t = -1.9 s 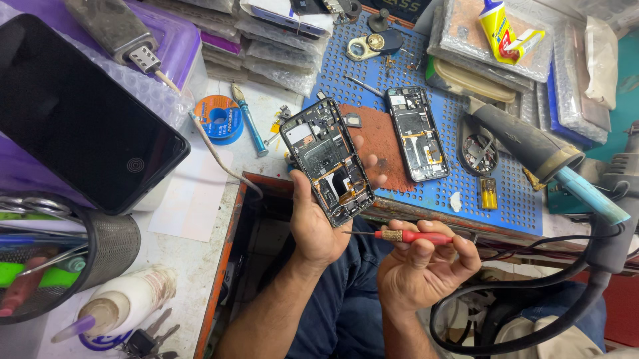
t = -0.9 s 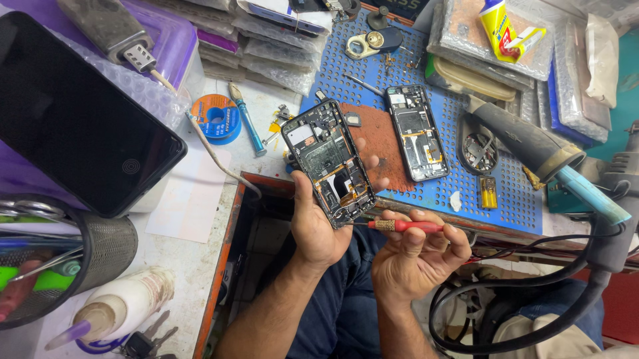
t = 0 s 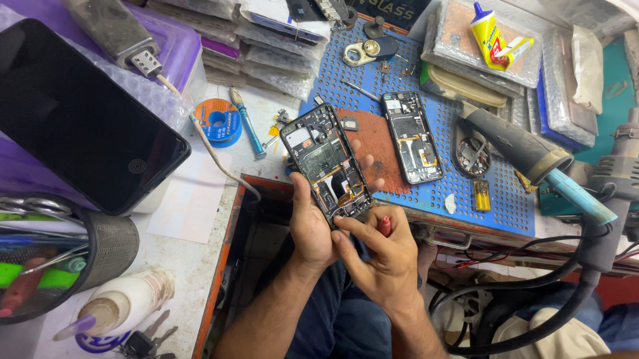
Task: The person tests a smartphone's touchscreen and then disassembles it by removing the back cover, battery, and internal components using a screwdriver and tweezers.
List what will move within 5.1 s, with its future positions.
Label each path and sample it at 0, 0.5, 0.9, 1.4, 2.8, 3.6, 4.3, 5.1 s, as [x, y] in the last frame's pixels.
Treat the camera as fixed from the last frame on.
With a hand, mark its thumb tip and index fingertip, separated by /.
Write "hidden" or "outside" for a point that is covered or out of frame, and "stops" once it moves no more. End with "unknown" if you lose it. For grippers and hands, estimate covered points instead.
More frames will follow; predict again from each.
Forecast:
opened smartphone chassis with orange flex cables: [326, 167] [325, 164] [323, 167] [325, 166] [329, 168] [342, 186] [359, 228] [360, 227]
red-handled precision screwdriver: [384, 226] [418, 209] [407, 143] [419, 140] [400, 167] [467, 185] [427, 201] [410, 233]
left hand: [287, 175]/[337, 138] [284, 174]/[333, 136] [285, 176]/[329, 137] [286, 177]/[331, 139] [292, 171]/[346, 148] [357, 229]/[297, 164] [392, 236]/[344, 230] [390, 244]/[348, 230]
right hand: [336, 237]/[341, 217] [371, 205]/[377, 200] [377, 152]/[380, 146] [394, 153]/[391, 141] [360, 207]/[360, 176] [447, 199]/[516, 179] [416, 209]/[465, 207] [394, 214]/[429, 234]

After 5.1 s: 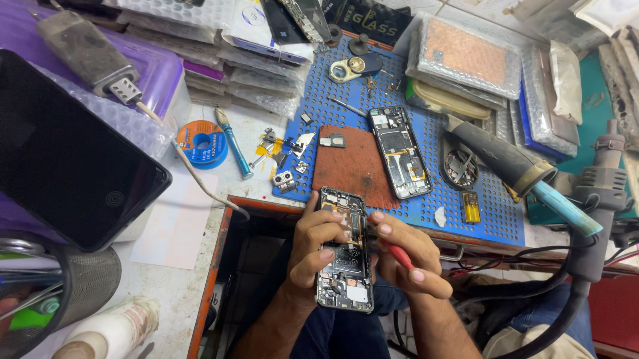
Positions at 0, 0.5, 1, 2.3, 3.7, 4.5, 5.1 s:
red-handled precision screwdriver: [395, 252] [388, 254] [387, 255] [373, 247] [357, 244] [364, 236] [367, 222]
right hand: [380, 233]/[414, 253] [374, 236]/[408, 261] [374, 237]/[406, 254] [360, 244]/[391, 266] [343, 263]/[367, 271] [357, 254]/[378, 258] [364, 248]/[380, 246]

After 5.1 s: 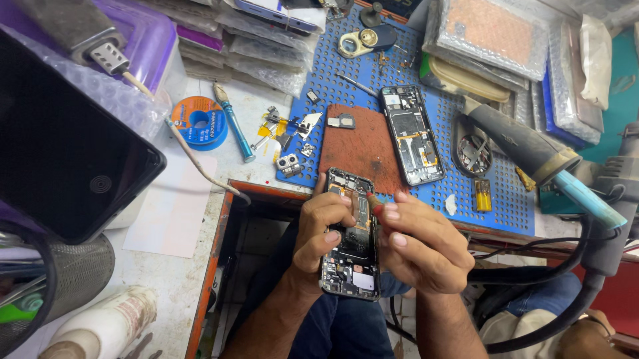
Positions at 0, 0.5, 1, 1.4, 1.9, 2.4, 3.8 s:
red-handled precision screwdriver: [378, 209] [396, 216] [392, 212] [421, 206] [442, 131] [437, 113] [382, 196]
left hand: [381, 252]/[336, 238] [385, 240]/[344, 237] [398, 257]/[345, 240] [393, 245]/[345, 244] [394, 246]/[346, 240] [392, 242]/[347, 240] [384, 251]/[339, 244]
right hand: [374, 237]/[393, 235] [376, 232]/[405, 226] [381, 220]/[406, 218] [416, 213]/[458, 210] [421, 142]/[422, 119] [389, 153]/[426, 87] [370, 195]/[406, 204]

